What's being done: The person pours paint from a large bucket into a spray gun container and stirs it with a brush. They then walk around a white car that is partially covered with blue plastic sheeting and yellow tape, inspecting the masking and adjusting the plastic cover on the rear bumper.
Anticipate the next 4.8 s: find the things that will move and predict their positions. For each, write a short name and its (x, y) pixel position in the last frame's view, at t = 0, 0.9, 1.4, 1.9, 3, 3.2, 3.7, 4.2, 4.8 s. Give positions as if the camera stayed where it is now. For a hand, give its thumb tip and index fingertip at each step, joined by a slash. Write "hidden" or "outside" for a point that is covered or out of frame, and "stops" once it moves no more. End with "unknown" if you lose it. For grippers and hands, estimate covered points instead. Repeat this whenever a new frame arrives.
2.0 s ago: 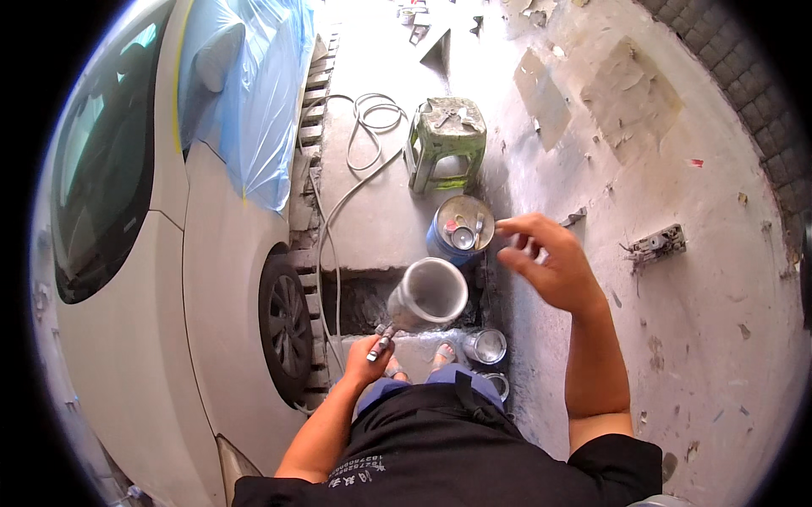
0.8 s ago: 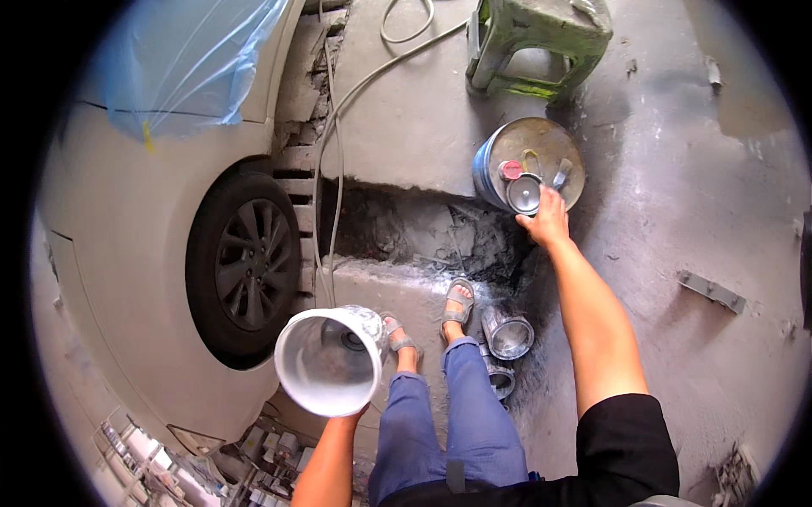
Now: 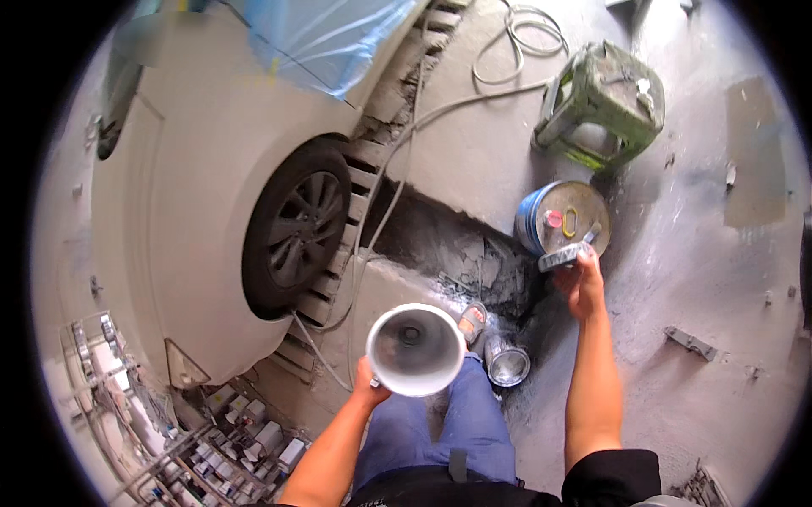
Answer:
paint spray gun with grey cup: (409, 355) (367, 416) (369, 437) (363, 439) (346, 418) (335, 412) (148, 420) hidden outside
round spray gun cup lid: (563, 256) outside outside outside outside (351, 493) hidden hidden hidden
long grey air hose: (381, 177) (381, 177) (381, 177) (381, 177) (381, 177) (381, 177) (381, 177) (383, 372) (346, 362)
left hand: (400, 368)/(396, 349) (357, 435)/(352, 429) (351, 446)/(347, 437) (341, 446)/(339, 436) (326, 428)/(325, 424) (323, 434)/(324, 428) (183, 449)/(198, 458) (128, 497)/(144, 501) outside
right hand: (581, 257)/(579, 245) outside outside outside outside outside (306, 463)/(310, 446) (237, 499)/(239, 481) outside

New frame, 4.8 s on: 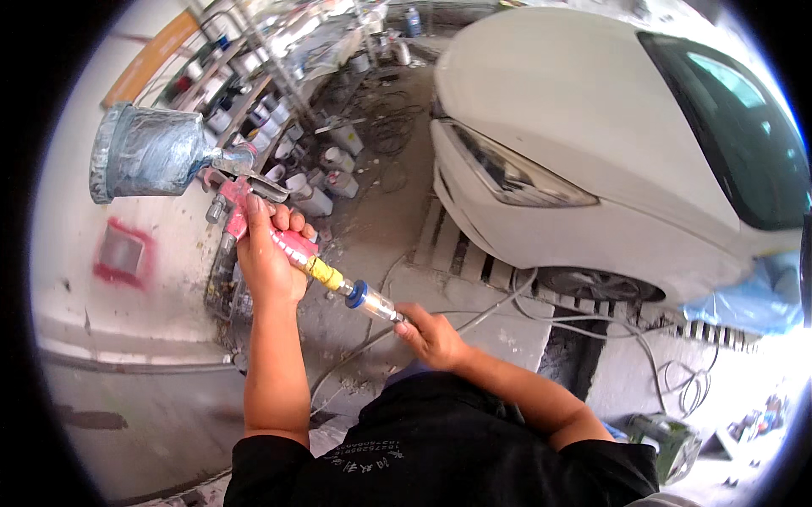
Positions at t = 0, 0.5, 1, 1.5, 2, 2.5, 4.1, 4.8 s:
paint spray gun with grey cup: (222, 175) (161, 227) (122, 313) (148, 357) (150, 323) (194, 188) (323, 6) outside
round spray gun cup lid: (107, 153) (89, 202) (50, 284) (90, 346) (95, 316) (146, 170) outside outside
long grey air hose: (476, 322) (397, 311) (371, 328) (327, 336) (357, 325) stops
left hand: (251, 196)/(271, 217) (177, 229)/(190, 243) (140, 303)/(152, 313) (161, 347)/(169, 355) (162, 311)/(166, 317) (215, 180)/(216, 183) (334, 12)/(334, 13) outside
right hand: (400, 328)/(398, 311) (325, 317)/(322, 314) (308, 305)/(316, 300) (275, 319)/(272, 307) (433, 285)/(435, 286) (445, 264)/(449, 267) (429, 55)/(429, 57) (438, 39)/(439, 40)

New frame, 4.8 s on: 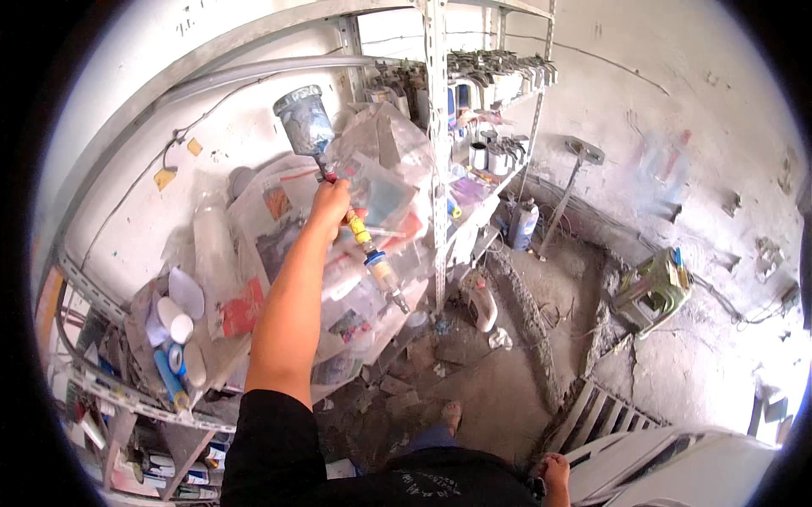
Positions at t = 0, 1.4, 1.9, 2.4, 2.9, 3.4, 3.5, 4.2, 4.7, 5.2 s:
paint spray gun with grey cup: (322, 165) (332, 142) (361, 149) hidden hidden hidden hidden hidden hidden hidden
round spray gun cup lid: (297, 99) (328, 101) hidden hidden hidden hidden hidden hidden hidden hidden
long flat metal stirring stick: (334, 493) (334, 493) (334, 493) (334, 493) (334, 493) (334, 493) (334, 493) (334, 493) (328, 489) (309, 488)
left hand: (346, 182)/(346, 187) (339, 156)/(334, 162) (389, 104)/(391, 105) (627, 224)/(615, 224) (548, 458)/(547, 454) outside outside outside outside outside
right hand: (548, 458)/(547, 456) (547, 446)/(549, 446) (540, 466)/(537, 470) (510, 499)/(510, 498) outside (364, 499)/(364, 496) outside/(363, 505) (365, 506)/(368, 501) (367, 499)/(372, 498) (355, 500)/(358, 495)

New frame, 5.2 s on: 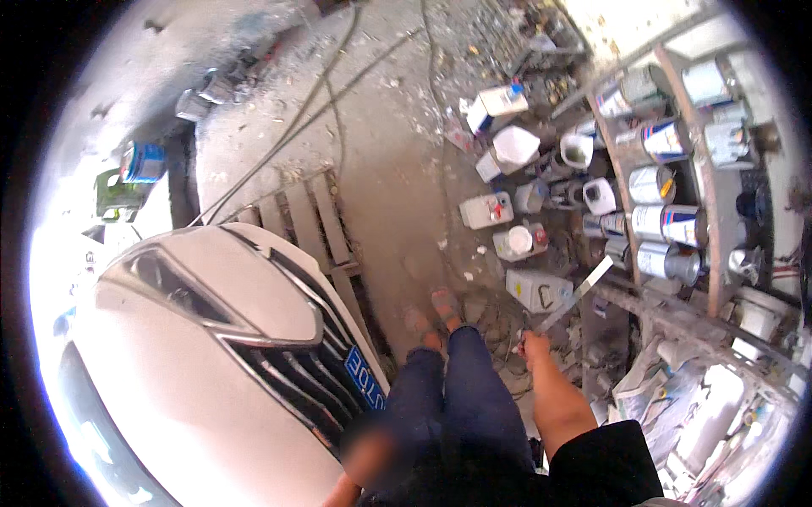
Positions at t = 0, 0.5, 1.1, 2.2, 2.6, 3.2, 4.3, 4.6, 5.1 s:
long flat metal stirring stick: (574, 297) (516, 173) (348, 58) (200, 62) (199, 72) (205, 76) (205, 76) hidden hidden
left hand: (388, 441)/(385, 438) (351, 358)/(348, 358) (263, 264)/(268, 270) (179, 188)/(183, 197) (166, 143)/(169, 151) (163, 117)/(167, 123) (139, 195)/(144, 195) (127, 205)/(131, 207) (111, 219)/(113, 223)
right hand: (526, 331)/(527, 333) (514, 251)/(525, 245) (388, 95)/(406, 88) (217, 53)/(225, 48) (208, 64)/(214, 60) (233, 61)/(235, 61) (156, 88)/(158, 86) (153, 97)/(152, 96) (119, 140)/(122, 138)

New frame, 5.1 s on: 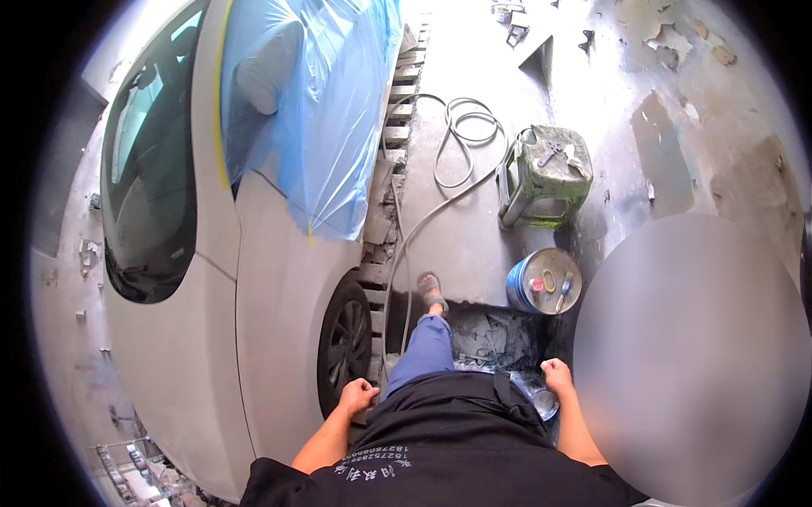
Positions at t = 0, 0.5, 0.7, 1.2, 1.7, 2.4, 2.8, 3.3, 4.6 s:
left hand: (379, 388)/(370, 392) (379, 268)/(375, 272) (386, 243)/(384, 246) (399, 203)/(395, 208) (413, 190)/(408, 194) (426, 162)/(420, 168) (423, 150)/(418, 156) (408, 117)/(403, 123) (456, 56)/(451, 61)
right hand: (544, 364)/(544, 367) (524, 299)/(523, 295) (525, 287)/(523, 284) (527, 250)/(526, 249) (537, 260)/(535, 259) (548, 234)/(548, 236) (538, 217)/(537, 220) (517, 155)/(520, 160) (534, 107)/(535, 112)

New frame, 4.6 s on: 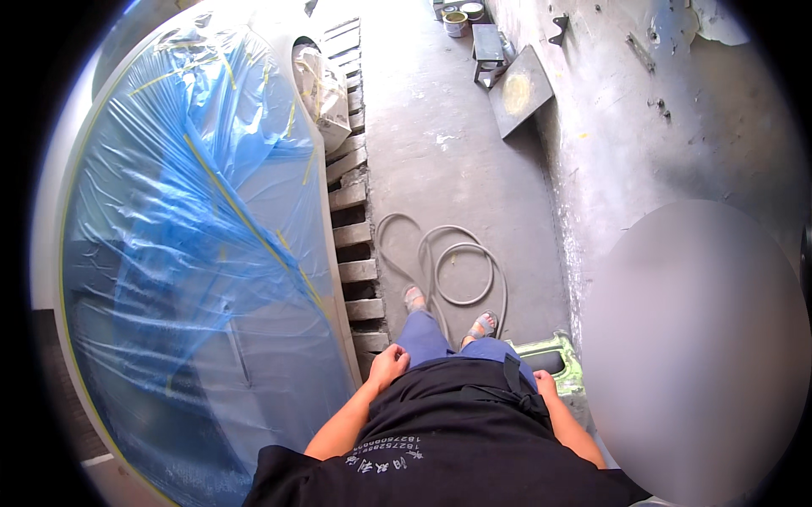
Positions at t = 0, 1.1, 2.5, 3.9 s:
left hand: (407, 356)/(402, 355) (382, 246)/(378, 251) (395, 119)/(414, 128) (370, 10)/(378, 21)
right hand: (529, 374)/(531, 376) (538, 204)/(541, 204) (521, 109)/(527, 114) (470, 5)/(474, 7)

